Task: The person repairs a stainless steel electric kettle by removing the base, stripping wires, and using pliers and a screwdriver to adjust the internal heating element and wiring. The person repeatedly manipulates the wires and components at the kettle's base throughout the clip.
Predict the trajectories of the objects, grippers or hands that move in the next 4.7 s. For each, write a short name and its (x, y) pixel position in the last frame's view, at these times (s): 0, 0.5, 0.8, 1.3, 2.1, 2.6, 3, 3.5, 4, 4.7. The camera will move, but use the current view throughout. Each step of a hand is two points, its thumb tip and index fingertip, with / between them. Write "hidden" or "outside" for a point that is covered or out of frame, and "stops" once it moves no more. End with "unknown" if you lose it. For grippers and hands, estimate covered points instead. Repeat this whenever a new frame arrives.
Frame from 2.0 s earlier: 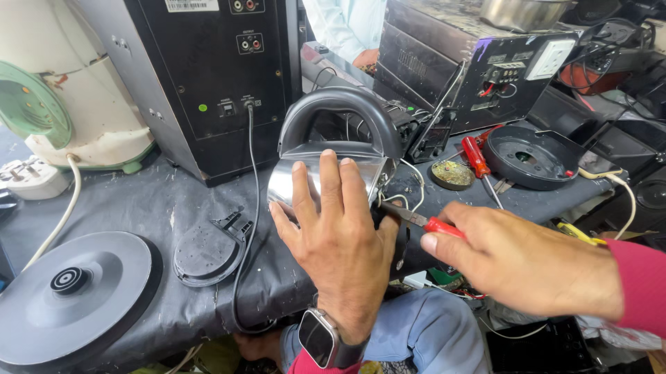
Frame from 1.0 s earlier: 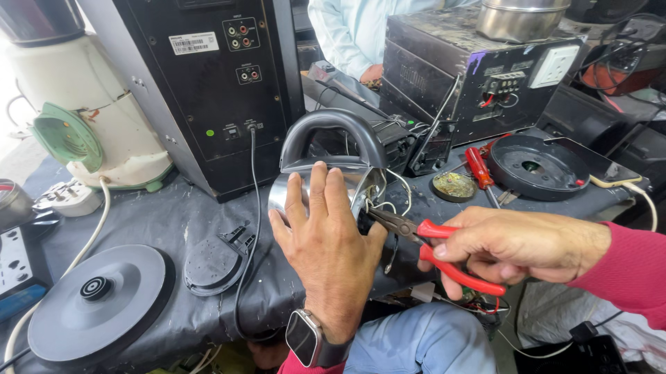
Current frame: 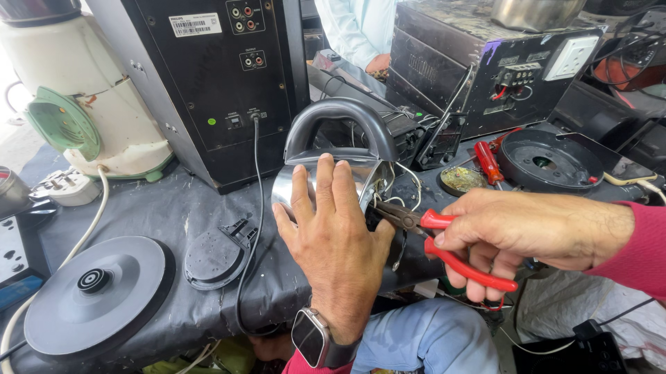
stainless steel electric kettle: (335, 171) (336, 173) (337, 172) (338, 168) (337, 171) (349, 172) stops
red-handled pliers: (427, 231) (424, 226) (429, 225) (495, 234) (457, 221) stops
left hand: (386, 222)/(340, 166) (385, 219)/(340, 167) (386, 221)/(342, 165) (394, 219)/(340, 159) (394, 218)/(340, 146) (362, 173)/(343, 151) (367, 177)/(346, 147) (382, 220)/(345, 154) stops
right hand: (438, 240)/(458, 275) (433, 257)/(446, 256) (451, 241)/(450, 209) (493, 259)/(520, 219) (415, 221)/(420, 197) (370, 228)/(389, 193) (368, 232)/(387, 197) (492, 207)/(493, 189) (532, 199)/(538, 200) (547, 192)/(554, 172)

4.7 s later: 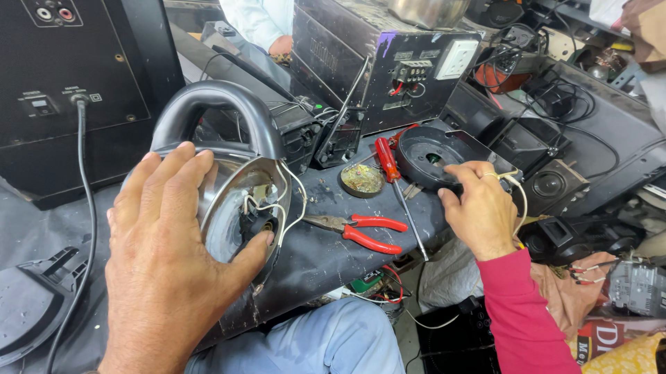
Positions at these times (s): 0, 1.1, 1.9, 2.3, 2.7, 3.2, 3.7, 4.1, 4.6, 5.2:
stainless steel electric kettle: (213, 185) (235, 180) (226, 183) (211, 181) (216, 177) (258, 191) stops
round black plastic kettle bottom cover: (440, 158) (295, 87) (313, 88) stops
green-handled screwdriver: hidden (443, 152) (426, 170) (443, 172) (482, 222) (361, 283) (352, 295) (336, 297) (348, 297) (501, 185)
left hand: (262, 240)/(202, 159) (275, 238)/(221, 163) (267, 238)/(214, 167) (268, 243)/(204, 159) (269, 248)/(206, 156) (277, 253)/(227, 154) (279, 253)/(230, 157) (279, 249)/(231, 157) (278, 249)/(228, 159) (278, 246)/(236, 162)
right hand: (445, 193)/(450, 174) (312, 112)/(311, 89) (428, 173)/(435, 182) (449, 178)/(456, 175) (483, 224)/(476, 212) (330, 262)/(324, 244) (293, 249)/(299, 235) (288, 255)/(296, 239) (286, 253)/(291, 239) (486, 212)/(491, 199)

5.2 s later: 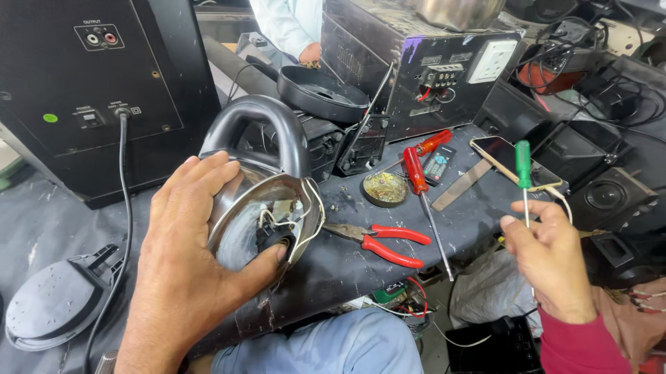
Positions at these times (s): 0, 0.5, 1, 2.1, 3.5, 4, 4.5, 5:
stainless steel electric kettle: (258, 193) (252, 195) (238, 191) (203, 206) (203, 195) (204, 193) (202, 190) (205, 186)
red-handled pliers: (369, 236) (371, 237) (415, 259) (353, 244) (354, 231) (368, 235) (395, 240) (390, 239)
green-handled screwdriver: (526, 192) (466, 180) stops
left hand: (275, 252)/(232, 167) (274, 258)/(222, 168) (285, 268)/(223, 168) (269, 254)/(202, 183) (275, 246)/(207, 174) (283, 247)/(210, 174) (278, 242)/(207, 166) (285, 235)/(210, 161)
right hand: (507, 221)/(514, 206) (394, 277)/(403, 229) (427, 273)/(413, 264) (375, 235)/(387, 263) (377, 245)/(393, 248) (397, 259)/(395, 241) (407, 261)/(432, 243) (411, 280)/(398, 241)

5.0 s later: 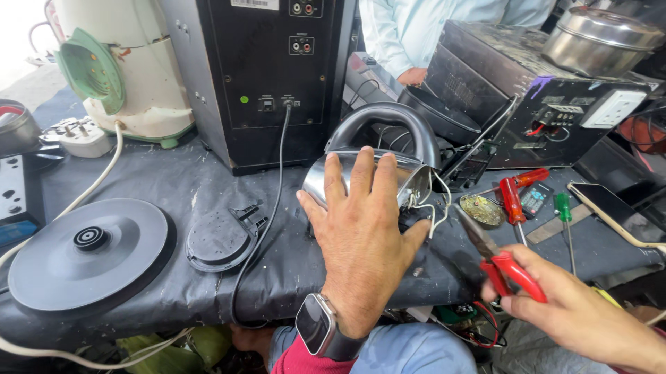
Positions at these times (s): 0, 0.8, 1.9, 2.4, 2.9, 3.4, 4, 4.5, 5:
stainless steel electric kettle: (373, 175) (373, 173) (383, 173) (390, 175) (380, 173) stops
red-handled pliers: (494, 260) (459, 243) (525, 262) (482, 253) (463, 238) (466, 236) (485, 249) (472, 250) (470, 239)
right hand: (508, 303)/(495, 265) (479, 267)/(471, 227) (560, 313)/(488, 272) (511, 296)/(499, 247) (487, 269)/(489, 228) (484, 281)/(491, 231) (484, 303)/(493, 240) (500, 287)/(475, 281) (507, 284)/(493, 282)

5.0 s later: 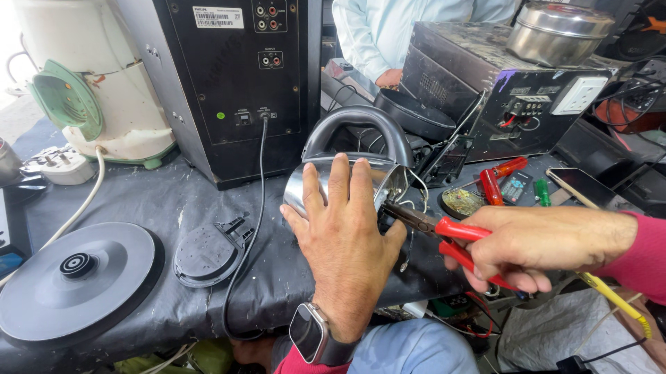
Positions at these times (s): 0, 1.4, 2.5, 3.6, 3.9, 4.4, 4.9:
red-handled pliers: (441, 232) (500, 253) (488, 251) stops
left hand: (397, 227)/(360, 162) (402, 223)/(362, 158) (377, 223)/(355, 150) (379, 216)/(359, 159) (388, 213)/(359, 153) (388, 213)/(361, 149) (379, 207)/(364, 155)
right hand: (480, 272)/(469, 272) (486, 280)/(526, 259) (387, 246)/(373, 194) (389, 239)/(376, 189) (387, 236)/(377, 190) (394, 232)/(392, 182) (392, 207)/(395, 200)

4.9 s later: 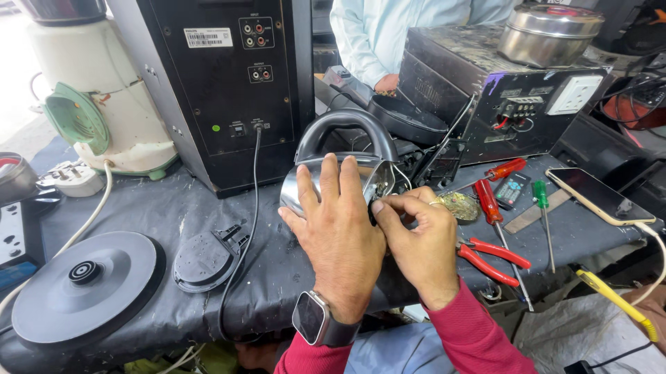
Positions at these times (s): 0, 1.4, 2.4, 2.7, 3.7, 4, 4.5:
left hand: (365, 211)/(347, 161) (386, 223)/(355, 160) (389, 220)/(354, 158) (383, 221)/(355, 151) (393, 219)/(353, 158) (394, 220)/(357, 159) (389, 224)/(355, 165)
right hand: (378, 210)/(381, 203) (375, 197)/(376, 199) (381, 200)/(386, 203) (382, 197)/(386, 206) (392, 200)/(395, 203) (392, 200)/(398, 210) (392, 210)/(399, 199)

